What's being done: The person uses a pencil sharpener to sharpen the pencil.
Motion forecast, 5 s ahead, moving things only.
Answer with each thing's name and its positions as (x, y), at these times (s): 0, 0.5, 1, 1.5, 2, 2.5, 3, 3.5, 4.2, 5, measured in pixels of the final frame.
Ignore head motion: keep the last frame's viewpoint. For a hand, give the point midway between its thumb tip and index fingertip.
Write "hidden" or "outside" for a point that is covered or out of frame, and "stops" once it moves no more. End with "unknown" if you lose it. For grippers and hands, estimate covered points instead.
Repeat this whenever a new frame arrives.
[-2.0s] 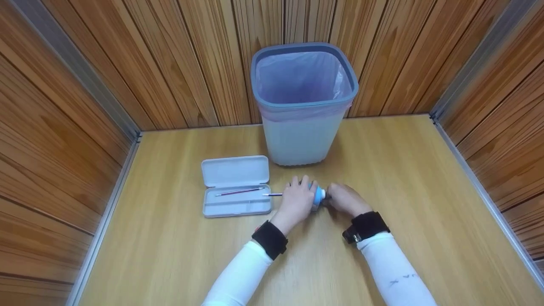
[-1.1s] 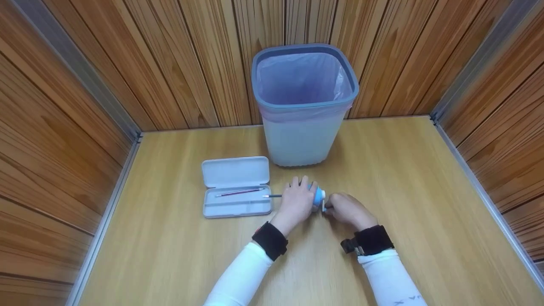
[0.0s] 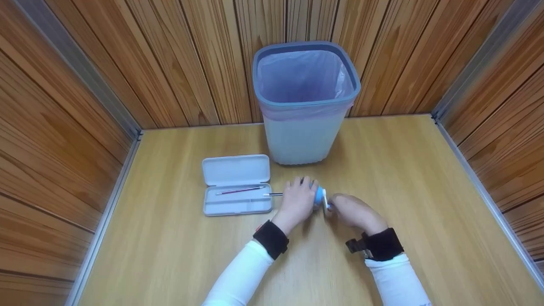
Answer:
right hand: (334, 210) (334, 198) (333, 185) (331, 182) (329, 182) (330, 188) (332, 195) (332, 198) (330, 205) (331, 207)

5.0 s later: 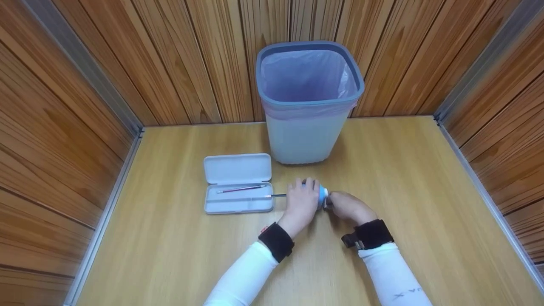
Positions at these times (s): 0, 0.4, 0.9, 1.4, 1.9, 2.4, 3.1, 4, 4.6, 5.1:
right hand: (332, 207) (332, 211) (334, 213) (335, 201) (335, 194) (333, 187) (333, 181) (334, 180) (333, 193) (334, 198)

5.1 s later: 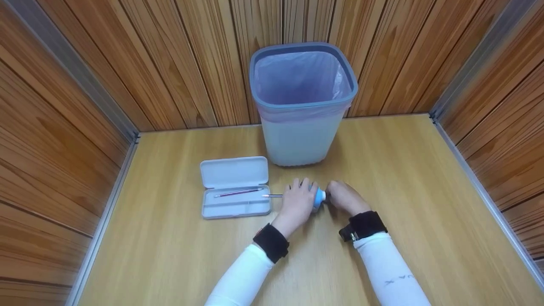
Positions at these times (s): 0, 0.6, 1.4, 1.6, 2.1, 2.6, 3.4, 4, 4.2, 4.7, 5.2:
right hand: (332, 199) (331, 206) (329, 215) (329, 215) (332, 212) (333, 201) (331, 185) (328, 183) (327, 183) (327, 187) (330, 194)

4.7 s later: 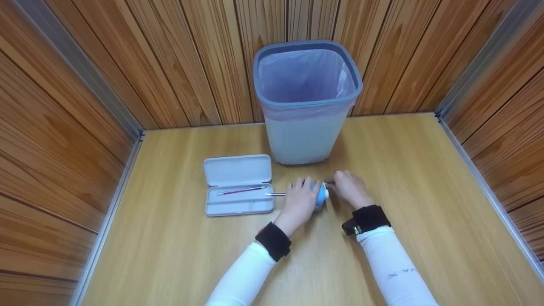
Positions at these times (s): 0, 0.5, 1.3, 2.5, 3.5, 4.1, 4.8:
right hand: (330, 185) (333, 192) (331, 207) (335, 209) (333, 180) (333, 182) (330, 188)

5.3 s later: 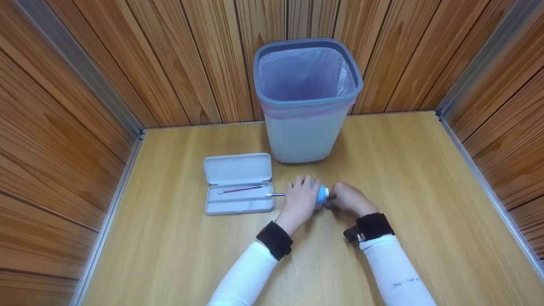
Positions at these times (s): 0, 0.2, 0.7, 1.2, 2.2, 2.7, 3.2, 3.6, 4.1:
blue hand-crank pencil sharpener: (320, 196) (320, 195) (317, 194) (312, 197) stops
left hand: (324, 194) (324, 193) (320, 194) (296, 192) (299, 193) (297, 193) (292, 193) stops
right hand: (331, 206) (331, 207) (333, 194) (313, 182) (302, 194) stops

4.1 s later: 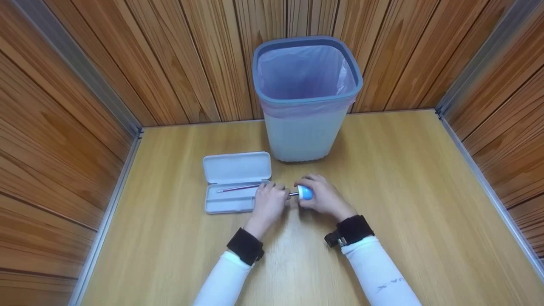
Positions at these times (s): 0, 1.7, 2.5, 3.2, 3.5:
dark pencil: (286, 195) (275, 196) (235, 191) (240, 194) (240, 194)
left hand: (292, 195) (275, 198) (242, 191) (245, 190) unknown

